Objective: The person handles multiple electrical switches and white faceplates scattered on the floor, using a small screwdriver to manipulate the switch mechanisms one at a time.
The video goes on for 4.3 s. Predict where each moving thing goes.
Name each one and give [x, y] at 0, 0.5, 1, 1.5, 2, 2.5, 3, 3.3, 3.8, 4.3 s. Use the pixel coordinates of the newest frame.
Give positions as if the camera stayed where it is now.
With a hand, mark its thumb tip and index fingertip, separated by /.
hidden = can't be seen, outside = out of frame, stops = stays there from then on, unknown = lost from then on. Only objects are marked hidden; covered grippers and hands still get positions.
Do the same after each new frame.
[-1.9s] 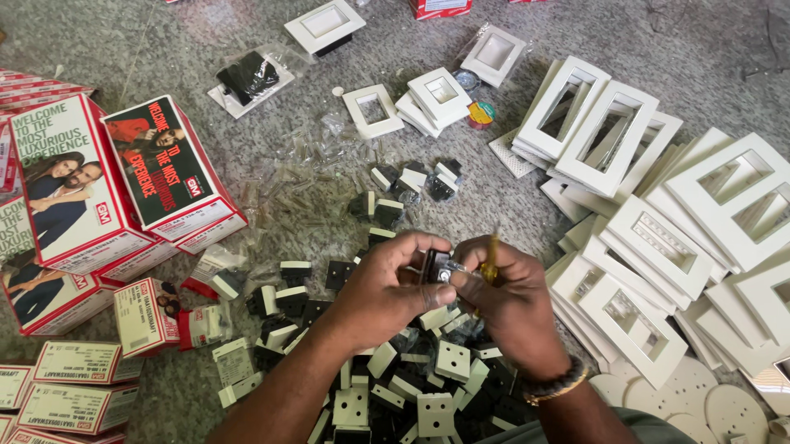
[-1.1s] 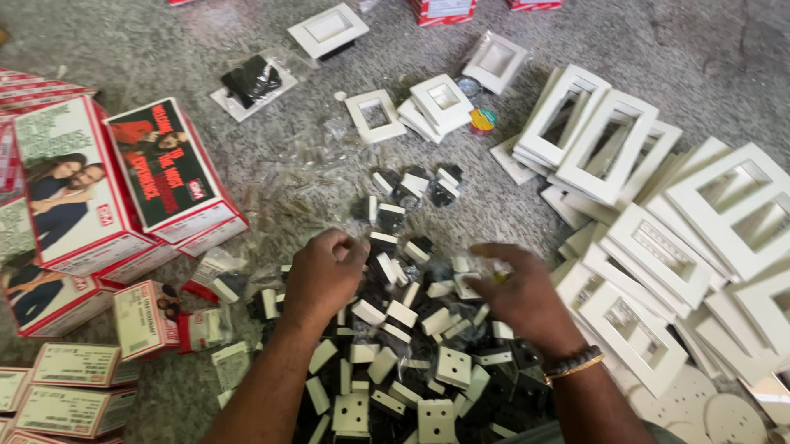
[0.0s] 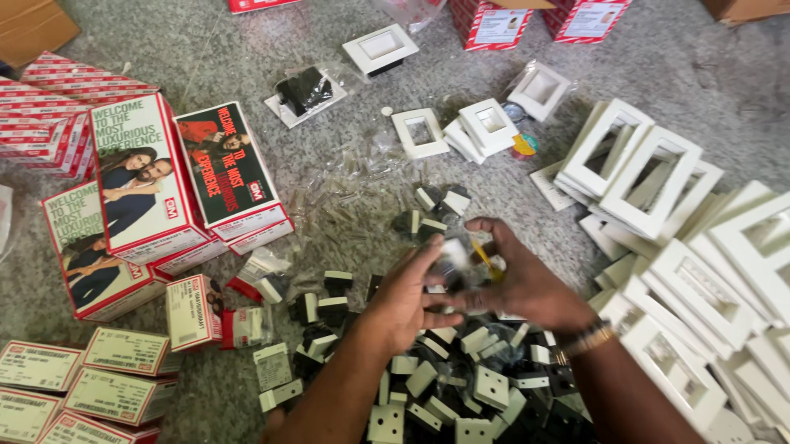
small yellow-handled tool: [485, 259] [504, 311] [517, 322] [513, 325] [576, 260] [548, 291] [555, 286] [557, 275] [557, 285] [539, 283]
black and white switch: [454, 259] [456, 266] [470, 268] [470, 285] [503, 287] [500, 290] [512, 308] [526, 306] [519, 308] [508, 306]
black and white switch: hidden hidden hidden hidden hidden hidden [472, 311] [480, 308] [480, 334] [461, 297]
left hand: [432, 247]/[435, 258] [461, 266]/[459, 274] [471, 273]/[462, 280] [475, 295]/[468, 309] [503, 297]/[490, 285] [501, 293]/[493, 308] [505, 326]/[494, 299] [514, 319]/[511, 287] [488, 286]/[511, 297] [498, 309]/[490, 290]
right hand: [465, 302]/[471, 236] [508, 329]/[499, 300] [514, 329]/[505, 312] [502, 324]/[492, 306] [570, 279]/[565, 259] [510, 300]/[514, 279] [523, 287]/[527, 297] [530, 287]/[526, 285] [534, 294]/[528, 314] [520, 293]/[516, 318]

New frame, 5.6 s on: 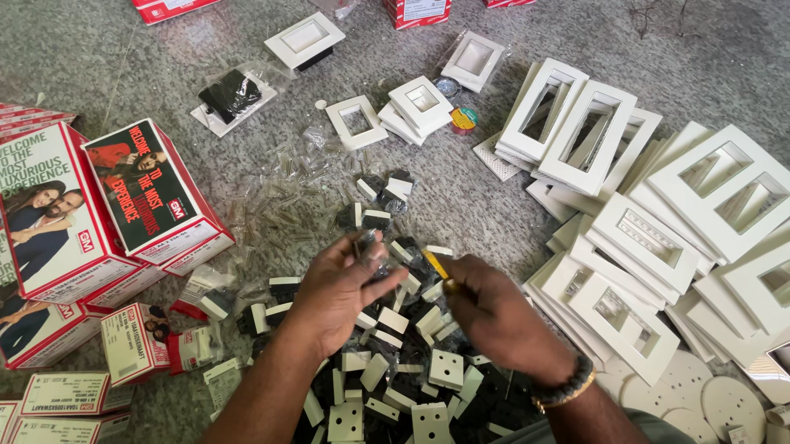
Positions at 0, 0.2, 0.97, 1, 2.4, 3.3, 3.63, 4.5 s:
small yellow-handled tool: [438, 269] [424, 287] [414, 271] [417, 269] hidden hidden hidden hidden
black and white switch: [372, 252] [379, 259] [390, 261] [392, 261] [417, 261] [417, 291] [416, 284] hidden
left hand: [383, 250]/[384, 244] [376, 247]/[379, 245] [403, 269]/[391, 254] [404, 271]/[390, 252] [408, 264]/[404, 251] [436, 341]/[389, 292] [412, 284]/[415, 254] [378, 258]/[359, 279]
right hand: [449, 300]/[428, 263] [430, 307]/[417, 285] [423, 288]/[408, 284] [424, 286]/[409, 282] [430, 284]/[424, 301] [430, 314]/[447, 346] [427, 301]/[437, 328] [422, 303]/[434, 329]

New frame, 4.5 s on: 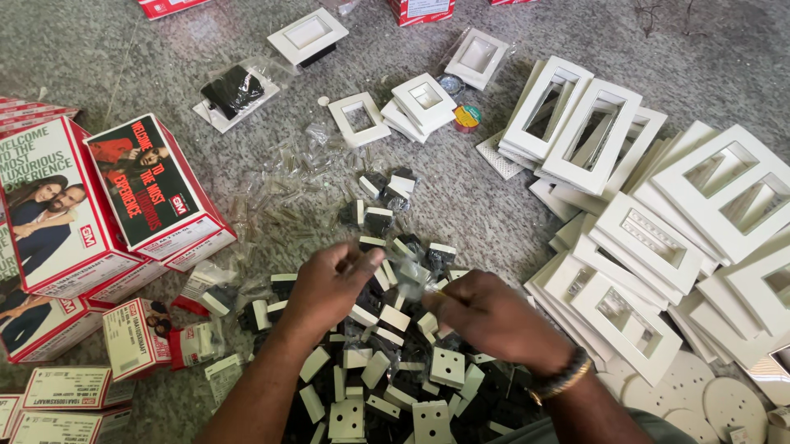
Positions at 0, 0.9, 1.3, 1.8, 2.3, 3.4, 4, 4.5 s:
small yellow-handled tool: hidden [450, 280] [433, 280] [425, 272] [420, 288] [409, 290] [448, 264] [460, 269]
black and white switch: [352, 213] [374, 205] [328, 258] [403, 300] [372, 264] [383, 282] [434, 313] [412, 295]
black and white switch: [378, 220] [348, 280] [331, 316] [385, 328] [360, 305] hidden hidden hidden
left hand: [380, 257]/[361, 278] [385, 217]/[363, 201] [339, 269]/[347, 269] [396, 278]/[404, 296] [368, 265]/[374, 262] [394, 287]/[392, 293] [427, 314]/[425, 290] [407, 283]/[416, 262]
right hand: [424, 302]/[435, 328] [450, 296]/[441, 282] [432, 300]/[423, 284] [423, 295]/[413, 290] [426, 306]/[416, 284] [421, 305]/[408, 301] [449, 266]/[434, 280] [435, 286]/[433, 292]

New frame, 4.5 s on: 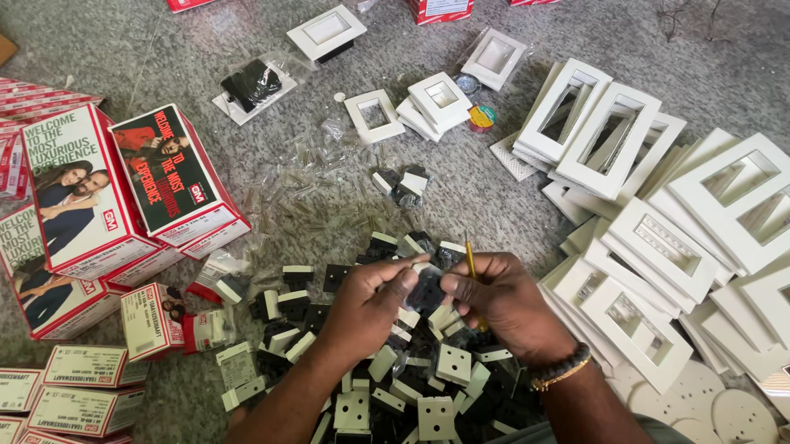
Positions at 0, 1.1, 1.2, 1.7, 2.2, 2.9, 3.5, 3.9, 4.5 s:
small yellow-handled tool: [470, 265] [472, 276] [458, 275] [431, 291] [429, 300] [421, 279] [480, 225] [490, 252] [486, 260]
black and white switch: hidden [375, 274] [378, 262] [382, 250] [388, 260] [392, 273] [437, 313] [395, 260] [425, 281]
left hand: [418, 277]/[426, 257] [377, 263]/[378, 233] [383, 268]/[380, 240] [386, 262]/[371, 236] [395, 272]/[380, 249] [406, 285]/[390, 270] [441, 327]/[441, 306] [396, 272]/[391, 244] [416, 286]/[428, 258]
right hand: [445, 281]/[442, 287] [456, 307]/[455, 260] [451, 306]/[448, 267] [440, 310]/[415, 274] [423, 311]/[417, 284] [424, 294]/[416, 275] [480, 244]/[471, 243] [448, 285]/[448, 278] [447, 267]/[436, 272]

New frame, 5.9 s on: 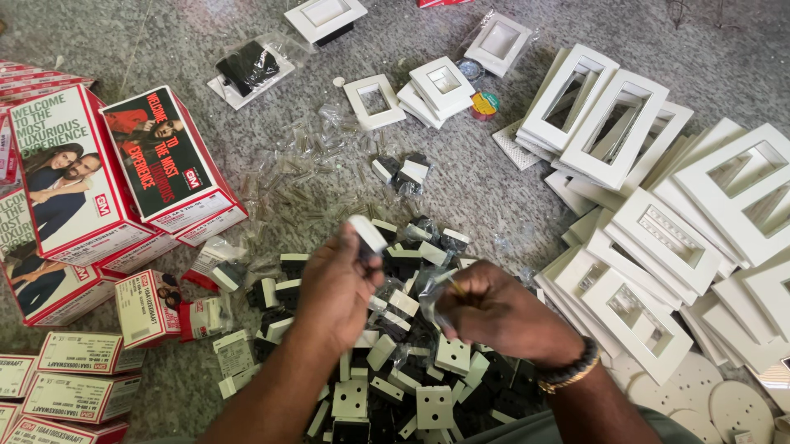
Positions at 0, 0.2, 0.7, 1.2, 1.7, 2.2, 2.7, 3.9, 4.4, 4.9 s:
small yellow-handled tool: [457, 289] [458, 293] [487, 249] [467, 259] [455, 294] [463, 274] [512, 241] [435, 269] [436, 263] [525, 226]
black and white switch: [367, 238] [367, 231] [428, 257] [399, 268] hidden hidden hidden hidden hidden hidden
black and white switch: [412, 173] [412, 173] [412, 173] [412, 173] [412, 173] [422, 180] [407, 195] [388, 230] [406, 248] [446, 262]
black and white switch: [385, 168] [385, 168] [385, 168] [385, 168] hidden hidden hidden [377, 277] [385, 282] [393, 287]
left hand: [353, 227]/[369, 237] [346, 224]/[358, 222] [421, 272]/[416, 236] [399, 276]/[385, 261] [413, 178]/[402, 156] [417, 218]/[421, 167] [422, 227]/[406, 190] [397, 239]/[388, 212] [417, 259]/[404, 242] [449, 281]/[449, 252]
right hand: [450, 314]/[459, 332] [447, 324]/[439, 306] [446, 260]/[441, 251] [449, 288]/[451, 278] [447, 309]/[425, 286] [442, 291]/[440, 287] [486, 262]/[490, 239] [439, 281]/[434, 269] [440, 276]/[435, 264] [508, 234]/[511, 223]

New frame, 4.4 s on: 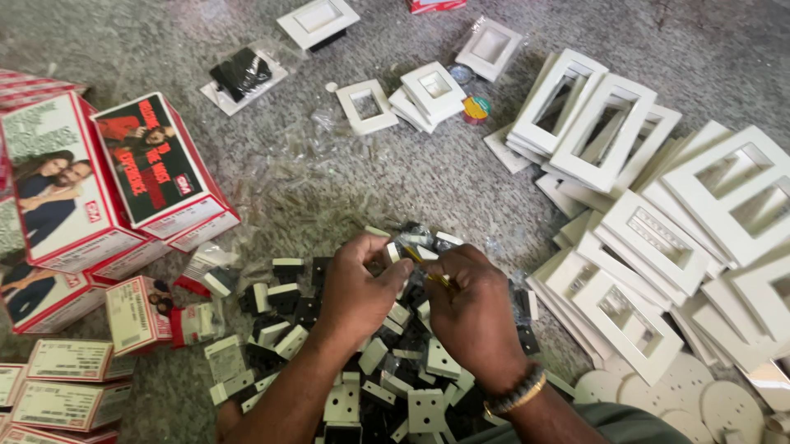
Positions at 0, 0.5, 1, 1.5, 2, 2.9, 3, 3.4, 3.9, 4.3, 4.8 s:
small yellow-handled tool: [427, 266] [515, 229] [470, 242] [458, 253] [455, 254] [462, 253] [458, 257] [465, 244] [452, 253] [465, 238] [485, 244]
black and white switch: [395, 253] [435, 266] [429, 264] [426, 273] [380, 242] [415, 258] [415, 263] [422, 259] [416, 262] [429, 266] hidden
black and white switch: [376, 286] [384, 291] [393, 297] [394, 289] [395, 281] hidden hidden hidden hidden [398, 298] [385, 285]
left hand: [409, 262]/[396, 246] [440, 284]/[440, 256] [420, 267]/[429, 241] [446, 295]/[429, 258] [414, 243]/[406, 234] [427, 275]/[428, 251] [424, 278]/[428, 257] [427, 280]/[432, 258] [432, 275]/[421, 256] [426, 280]/[417, 239] [408, 272]/[400, 236]
right hand: [431, 279]/[426, 268] [499, 237]/[502, 226] [449, 260]/[448, 266] [449, 277]/[446, 292] [439, 269]/[444, 284] [442, 275]/[435, 258] [445, 281]/[439, 271] [453, 269]/[436, 255] [440, 273]/[441, 276] [451, 259]/[455, 261] [470, 265]/[469, 270]

